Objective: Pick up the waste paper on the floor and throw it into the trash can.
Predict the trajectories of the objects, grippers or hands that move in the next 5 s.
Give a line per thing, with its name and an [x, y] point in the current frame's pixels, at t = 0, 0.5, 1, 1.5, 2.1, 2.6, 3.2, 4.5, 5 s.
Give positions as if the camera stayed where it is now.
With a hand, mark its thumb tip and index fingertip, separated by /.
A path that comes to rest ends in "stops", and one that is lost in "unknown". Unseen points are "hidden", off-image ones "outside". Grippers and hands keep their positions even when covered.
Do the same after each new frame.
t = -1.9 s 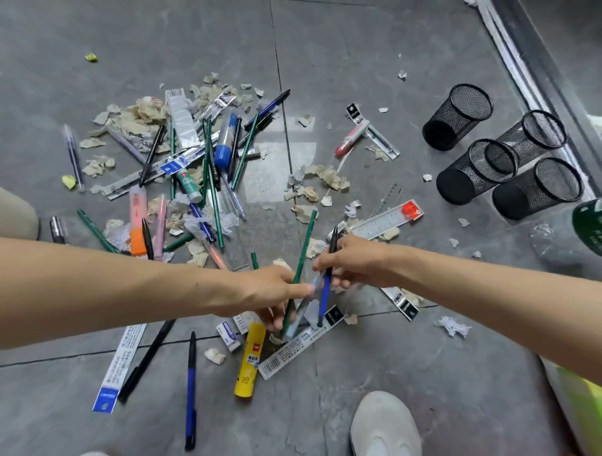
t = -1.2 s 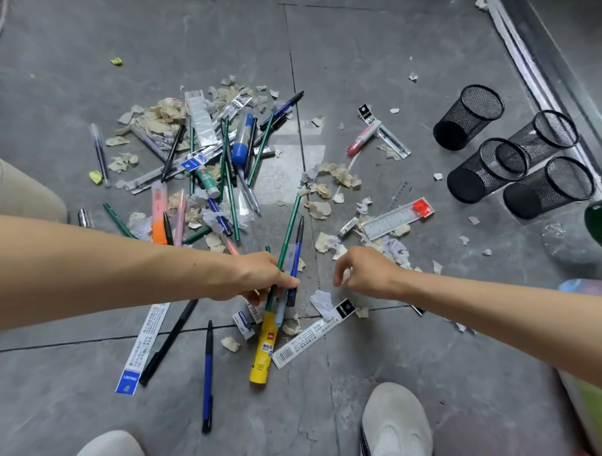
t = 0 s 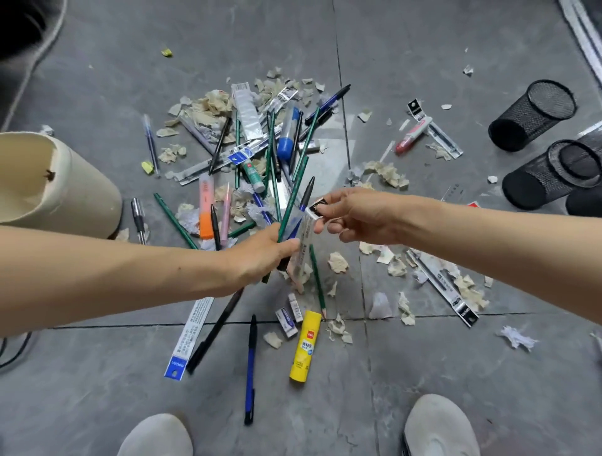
orange highlighter: [206, 207] [206, 207] [206, 207] [206, 207] [206, 207] [206, 207] [206, 207] [230, 226] [233, 224]
refill packet with black end: [306, 240] [262, 184] [242, 179] [223, 175] [218, 184] [218, 184] [236, 188] [211, 180] [214, 188]
peach pen: [294, 277] [294, 277] [277, 251] [291, 185] [298, 178] stops
blue pen with black cap: [298, 218] [259, 174] [251, 168] [245, 163] [241, 196] [238, 178] [252, 186] [248, 180] [244, 189]
pale blue pen: hidden hidden [251, 186] [247, 197] [242, 212] [255, 236] [263, 247] [252, 171] [263, 157]
long green pencil: [292, 202] [256, 149] [252, 164] [241, 159] [244, 179] hidden hidden hidden hidden
pink pen: [226, 214] [226, 214] [226, 214] [226, 214] [226, 214] [226, 214] [226, 214] [226, 214] [238, 221]
left hand: [307, 237]/[307, 237] [261, 189]/[260, 196] [237, 199]/[232, 174] [239, 210]/[256, 191] [237, 268]/[244, 265] [206, 234]/[223, 237] [238, 233]/[232, 210] [239, 212]/[230, 207] [243, 229]/[224, 224]
right hand: [317, 213]/[317, 210] [288, 163]/[282, 161] [282, 256]/[291, 254] [307, 189]/[312, 167] [295, 239]/[284, 234] [293, 244]/[270, 230] [277, 233]/[279, 233] [260, 192]/[265, 192] [241, 213]/[250, 213]

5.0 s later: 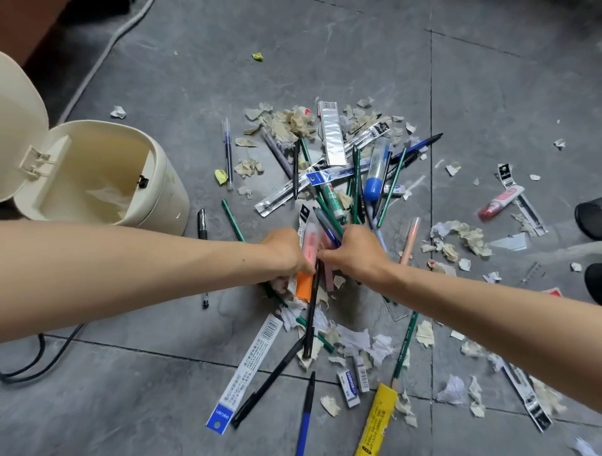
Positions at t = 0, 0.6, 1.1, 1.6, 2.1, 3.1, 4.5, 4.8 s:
orange highlighter: [308, 263] [311, 272] [330, 216] [319, 189] [287, 199] stops
refill packet with black end: [303, 224] [318, 232] [319, 208] [315, 167] [289, 182] stops
blue pen with black cap: [327, 228] [380, 212] [403, 197] [393, 161] [390, 168] [433, 185] stops
pale blue pen: [355, 197] [378, 183] hidden hidden hidden [483, 214] stops
black pen: [312, 310] [312, 310] [312, 310] [312, 310] [312, 310] [312, 310] [312, 310] [330, 284]
pink pen: [328, 271] [375, 212] [396, 201] [392, 168] [385, 170] [401, 190] stops
left hand: [315, 269]/[296, 260] [321, 280]/[304, 267] [327, 220]/[318, 217] [309, 196]/[301, 184] [338, 196]/[351, 183] [356, 276]/[386, 262] [348, 251]/[349, 251] [314, 319]/[340, 318]
right hand: [316, 251]/[327, 255] [365, 225]/[370, 231] [376, 201]/[379, 209] [393, 193]/[395, 167] [392, 191]/[401, 153] [382, 280]/[384, 255] [397, 339]/[391, 338] [374, 303]/[362, 286]

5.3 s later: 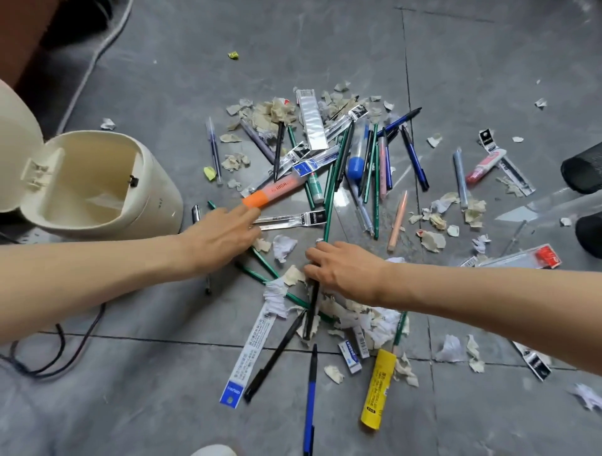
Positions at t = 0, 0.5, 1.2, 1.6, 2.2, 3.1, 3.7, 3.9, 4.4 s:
bunch of paper scraps: [353, 315] [345, 312] [351, 298] [351, 298] [351, 298] [351, 298] [346, 294] [345, 292] [335, 301]
orange highlighter: [274, 190] [274, 190] [274, 190] [274, 190] [274, 190] [274, 190] [280, 187] [290, 181] [290, 181]
clear gel pen with black cap: [201, 249] [201, 249] [201, 249] [201, 249] [197, 226] [232, 238] [274, 192] [281, 191] [287, 217]
black pen: [311, 306] [322, 295] [337, 248] [362, 194] hidden hidden hidden hidden hidden
long green pencil: [259, 259] [254, 274] [301, 229] [320, 149] [330, 171] stops
long green pencil: [277, 290] [279, 300] [293, 237] [312, 143] hidden hidden hidden hidden hidden
left hand: [215, 242]/[233, 241] [247, 276]/[253, 273] [274, 238]/[284, 235] [305, 177]/[310, 173] [221, 259]/[210, 239] [238, 264]/[233, 257] [266, 230]/[273, 220] [262, 207]/[267, 203] [288, 260]/[295, 253]
right hand: [319, 273]/[305, 268] [344, 276]/[347, 279] [339, 250]/[346, 250] [359, 203]/[358, 182] [343, 209]/[328, 175] [321, 242]/[307, 221] [332, 243]/[318, 234] [341, 248]/[321, 239] [365, 288]/[324, 250]

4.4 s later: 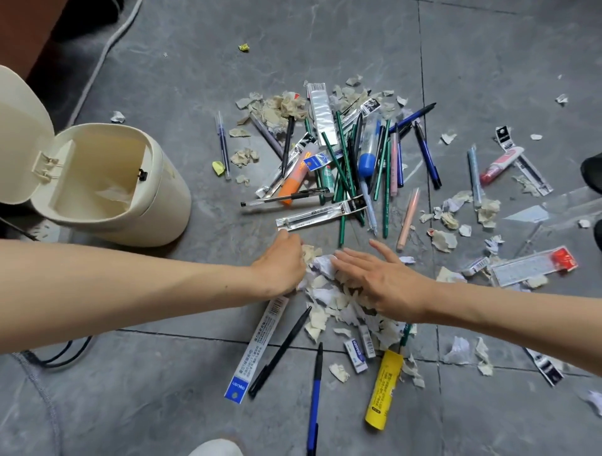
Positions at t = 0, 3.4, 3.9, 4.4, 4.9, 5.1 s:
bunch of paper scraps: [340, 299] [384, 287] [384, 287] [384, 287] [406, 306] [408, 307]
blue pen with black cap: [315, 400] [324, 284] [296, 191] [286, 198] stops
black pen: [279, 352] [306, 289] [288, 197] [278, 217] stops
refill packet with blue end: [256, 350] [254, 232] [230, 203] [281, 201] stops
white and blue eraser: [356, 354] [381, 301] [377, 220] [335, 200] stops
white eraser with barcode: [367, 340] [385, 304] [385, 229] [340, 206] stops
left hand: [293, 256]/[301, 250] [298, 282]/[310, 272] [289, 199]/[288, 180] [316, 234]/[325, 218] [354, 312]/[363, 302] [347, 287]/[355, 276]
right hand: [371, 286]/[330, 248] [358, 283]/[356, 290] [371, 196]/[356, 209] [378, 194]/[363, 201] [465, 283]/[457, 284] [450, 326]/[450, 332]

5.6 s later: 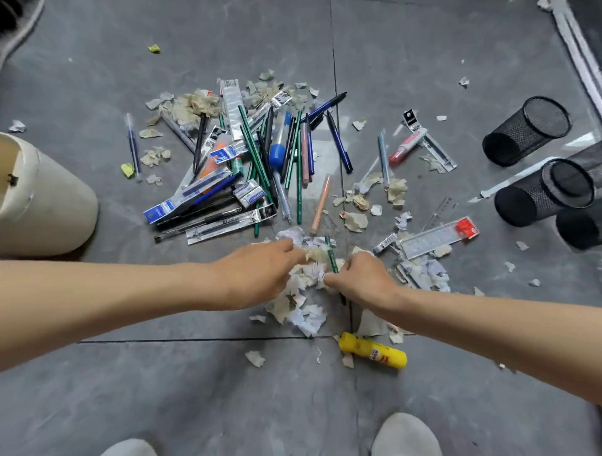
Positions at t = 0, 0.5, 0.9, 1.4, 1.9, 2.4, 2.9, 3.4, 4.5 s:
yellow glue stick: [373, 351] [373, 351] [373, 352] [359, 341] [314, 241] [225, 172] [227, 199] stops
bunch of paper scraps: [305, 287] [305, 287] [305, 287] [305, 287] [305, 287] [288, 284] [287, 297] [296, 309] [315, 319]
short green pencil: [335, 269] [297, 218] [291, 218] [284, 218] stops
left hand: [287, 270]/[305, 258] [281, 225]/[280, 225] [303, 217]/[299, 207] [340, 262]/[340, 261] [316, 216]/[311, 224] [222, 177]/[219, 170] [231, 229]/[224, 206] [276, 265]/[254, 233] [306, 385]/[293, 286]
right hand: [329, 281]/[347, 286] [357, 224]/[357, 246] [358, 353]/[360, 325] [356, 352]/[358, 327] [308, 241]/[316, 227] [295, 242]/[284, 216] [295, 268]/[289, 260] [307, 277]/[299, 276] [350, 390]/[328, 290]

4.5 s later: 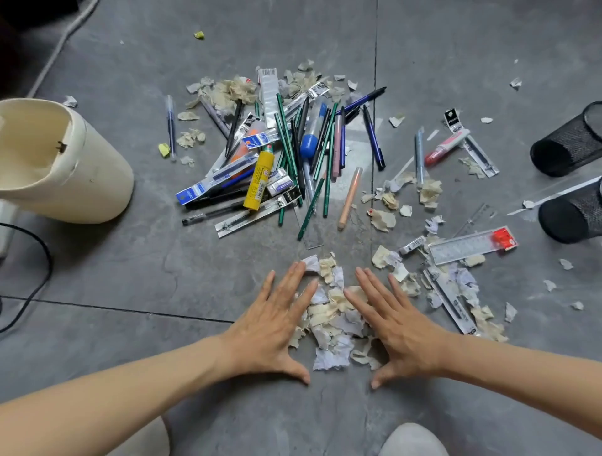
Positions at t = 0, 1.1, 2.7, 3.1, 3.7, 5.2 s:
bunch of paper scraps: [331, 315] [338, 292] [8, 120] [51, 156] [36, 163] [36, 163]
left hand: [316, 380]/[312, 278] [343, 315]/[330, 250] unknown
right hand: [361, 391]/[347, 287] [347, 298]/[335, 245] outside/[22, 82] outside [132, 110]/[125, 118] [161, 161]/[166, 106]

